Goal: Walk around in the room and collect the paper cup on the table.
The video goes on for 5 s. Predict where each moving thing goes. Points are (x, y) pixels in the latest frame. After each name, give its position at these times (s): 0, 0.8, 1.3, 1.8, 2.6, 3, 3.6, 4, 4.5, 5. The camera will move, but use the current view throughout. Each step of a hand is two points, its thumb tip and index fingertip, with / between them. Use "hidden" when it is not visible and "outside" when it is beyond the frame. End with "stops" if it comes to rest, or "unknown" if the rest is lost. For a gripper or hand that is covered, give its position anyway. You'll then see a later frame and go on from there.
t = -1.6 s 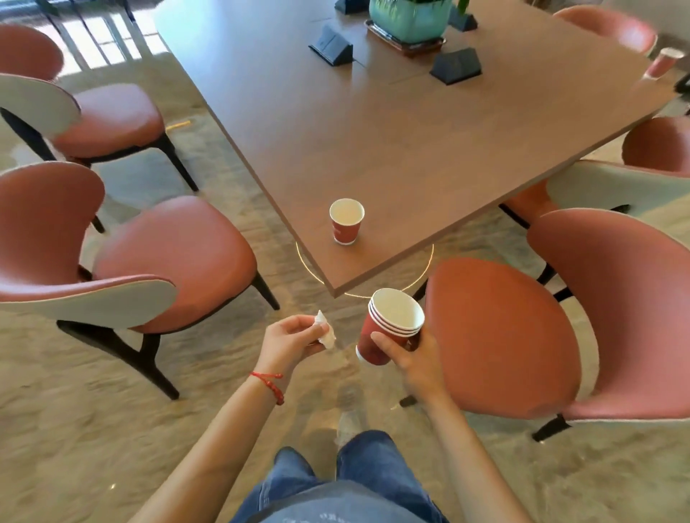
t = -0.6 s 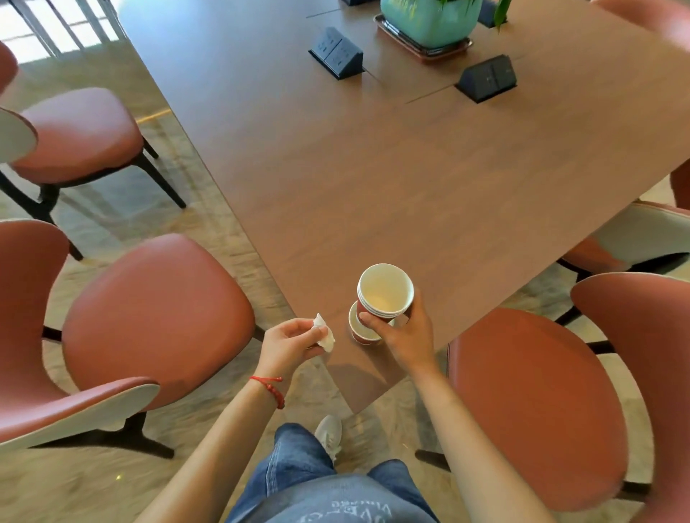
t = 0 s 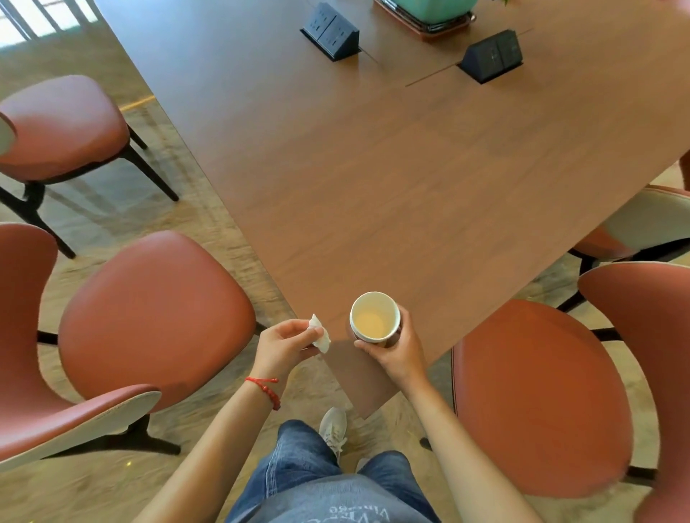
crumpled white tissue: (320, 335) (384, 358) outside outside outside outside outside outside outside outside
stack of red paper cups: (375, 318) (447, 372) outside outside outside outside outside outside outside outside
red paper cup: (372, 332) (424, 387) outside outside outside outside outside outside outside outside
left hand: (321, 328)/(320, 326) (386, 352)/(386, 353) outside outside outside outside outside outside outside outside
right hand: (353, 344)/(382, 305) (424, 384)/(454, 360) outside outside outside outside outside outside outside outside

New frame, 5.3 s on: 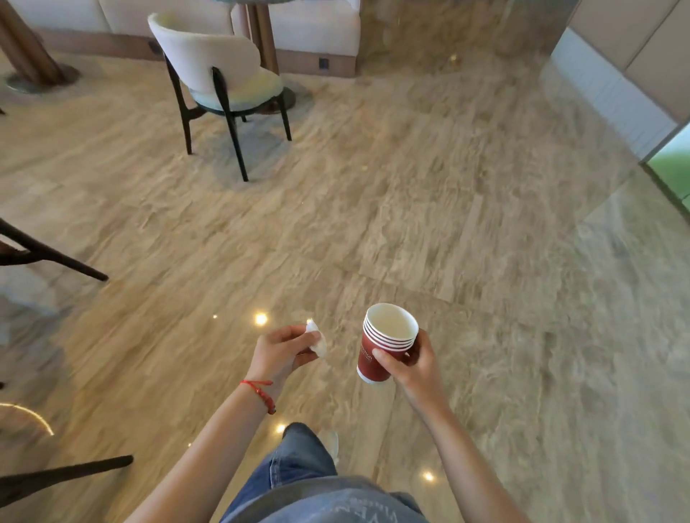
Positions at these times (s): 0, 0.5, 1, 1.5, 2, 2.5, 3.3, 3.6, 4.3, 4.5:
crumpled white tissue: (316, 339) (307, 236) (266, 208) (174, 247) (9, 263) outside outside outside outside outside
stack of red paper cups: (387, 336) (359, 214) (297, 175) (197, 210) (46, 216) outside outside outside outside outside
red paper cup: (374, 364) (353, 234) (304, 193) (214, 226) (65, 233) outside outside hidden hidden hidden
left hand: (318, 335)/(316, 334) (306, 233)/(306, 232) (264, 205)/(263, 205) (171, 247)/(169, 245) outside outside outside outside outside outside
right hand: (374, 353)/(391, 325) (351, 222)/(360, 210) (298, 190)/(294, 169) (208, 226)/(191, 206) (58, 233)/(39, 211) outside outside outside outside outside

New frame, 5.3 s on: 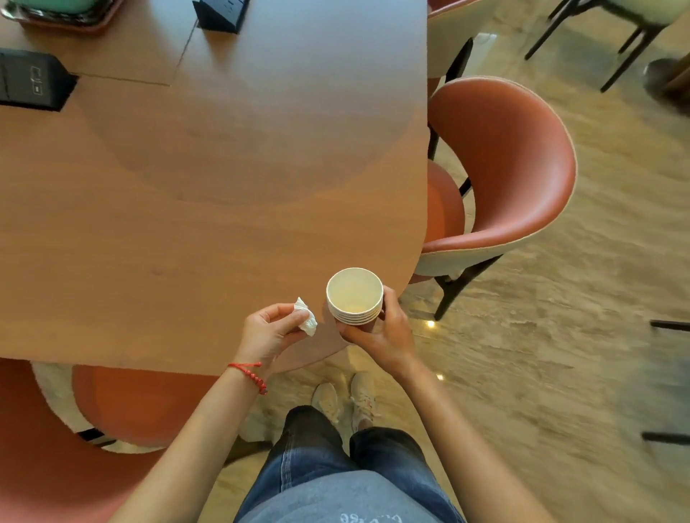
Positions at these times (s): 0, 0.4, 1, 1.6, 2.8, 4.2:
crumpled white tissue: (306, 318) (393, 334) (665, 509) outside outside outside
stack of red paper cups: (355, 298) (459, 346) outside outside outside outside
red paper cup: (354, 321) (449, 376) outside outside outside outside
left hand: (307, 312)/(304, 310) (394, 329)/(395, 328) (674, 507)/(673, 505) outside outside outside
right hand: (338, 327)/(365, 286) (431, 361)/(469, 336) outside outside outside outside

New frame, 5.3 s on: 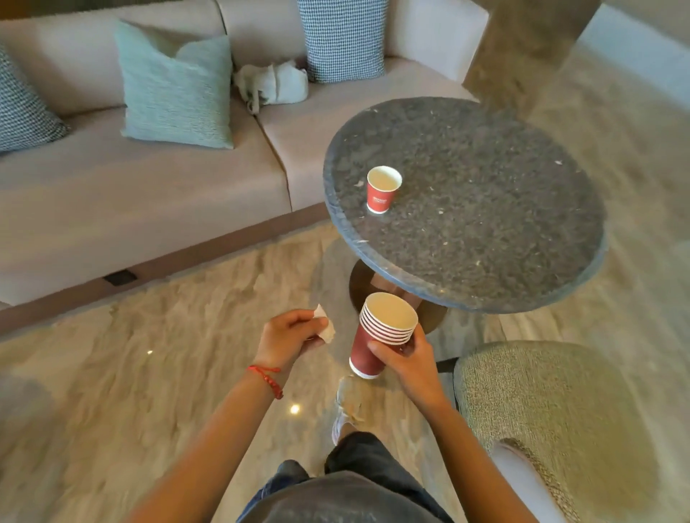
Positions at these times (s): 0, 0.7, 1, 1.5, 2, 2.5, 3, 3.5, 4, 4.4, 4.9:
crumpled white tissue: (325, 325) (347, 207) (345, 170) (346, 167) (338, 172) (309, 180) (211, 240) (10, 319) outside outside outside
stack of red paper cups: (385, 329) (400, 194) (407, 148) (394, 156) (389, 178) (366, 165) (261, 181) (38, 239) outside outside outside
red paper cup: (369, 358) (384, 212) (388, 162) hidden hidden hidden hidden hidden hidden hidden hidden
red paper cup: (382, 190) (382, 190) (382, 190) (382, 190) (381, 201) (356, 201) (271, 221) (81, 276) outside outside outside
left hand: (325, 322)/(323, 317) (347, 201)/(345, 200) (346, 167)/(345, 164) (347, 165)/(346, 158) (337, 166)/(337, 167) (307, 178)/(307, 174) (209, 238)/(206, 236) (8, 317)/(3, 317) outside outside outside
right hand: (367, 348)/(389, 311) (385, 206)/(406, 184) (389, 160)/(418, 137) (373, 171)/(403, 148) (366, 189)/(394, 171) (353, 184)/(360, 165) (259, 201)/(257, 188) (45, 267)/(40, 252) outside outside outside

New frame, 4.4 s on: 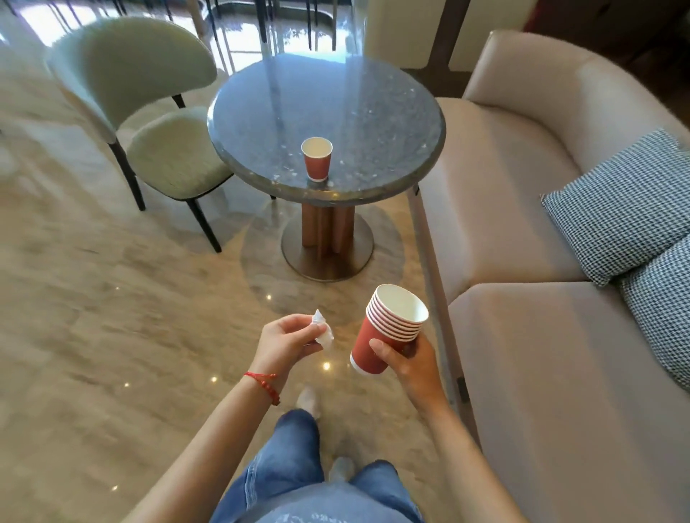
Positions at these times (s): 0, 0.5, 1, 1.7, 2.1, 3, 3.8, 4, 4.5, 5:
crumpled white tissue: (323, 331) (294, 204) (290, 174) (286, 173) (280, 177) (173, 228) outside outside outside outside
stack of red paper cups: (392, 321) (351, 194) (335, 143) (318, 158) (319, 168) (191, 192) (28, 219) outside outside outside
red paper cup: (371, 353) (337, 216) (324, 162) hidden hidden hidden hidden hidden hidden hidden
red paper cup: (317, 159) (317, 159) (317, 159) (320, 172) (321, 180) (211, 215) (59, 244) (25, 227) outside outside
left hand: (325, 325)/(325, 324) (296, 202)/(295, 200) (291, 171)/(290, 169) (286, 171)/(285, 169) (279, 176)/(278, 173) (170, 228)/(168, 226) outside outside outside outside
right hand: (370, 345)/(388, 319) (335, 209)/(349, 194) (321, 158)/(334, 141) (310, 177)/(321, 150) (308, 187)/(321, 161) (206, 216)/(187, 192) (40, 240)/(26, 223) (6, 225)/outside outside outside

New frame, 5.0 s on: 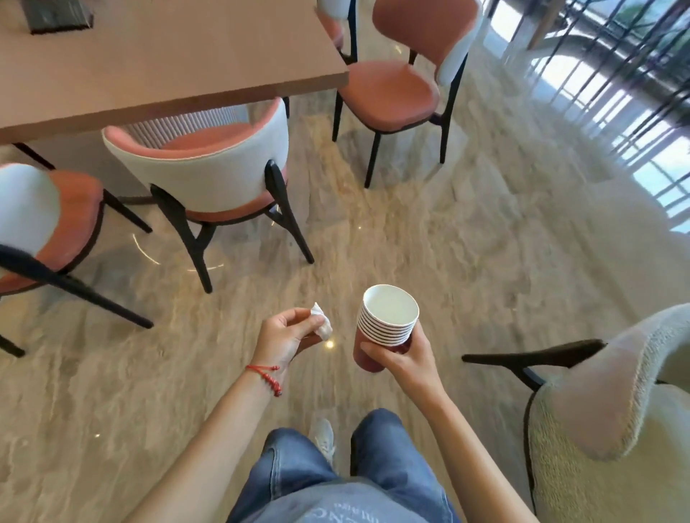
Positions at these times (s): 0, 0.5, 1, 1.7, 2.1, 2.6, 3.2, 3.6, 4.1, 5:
crumpled white tissue: (321, 322) (415, 216) (522, 163) (645, 117) outside outside outside outside outside outside
stack of red paper cups: (387, 320) (460, 222) (559, 187) (685, 137) outside outside outside outside outside outside
red paper cup: (371, 355) (441, 245) (533, 199) (653, 140) outside outside outside outside outside outside
left hand: (324, 319)/(327, 322) (417, 215)/(419, 212) (524, 163)/(525, 159) (647, 117)/(650, 115) outside outside outside outside outside outside
right hand: (363, 349)/(384, 318) (437, 236)/(455, 223) (532, 191)/(556, 188) (651, 135)/(682, 137) outside outside outside outside outside outside

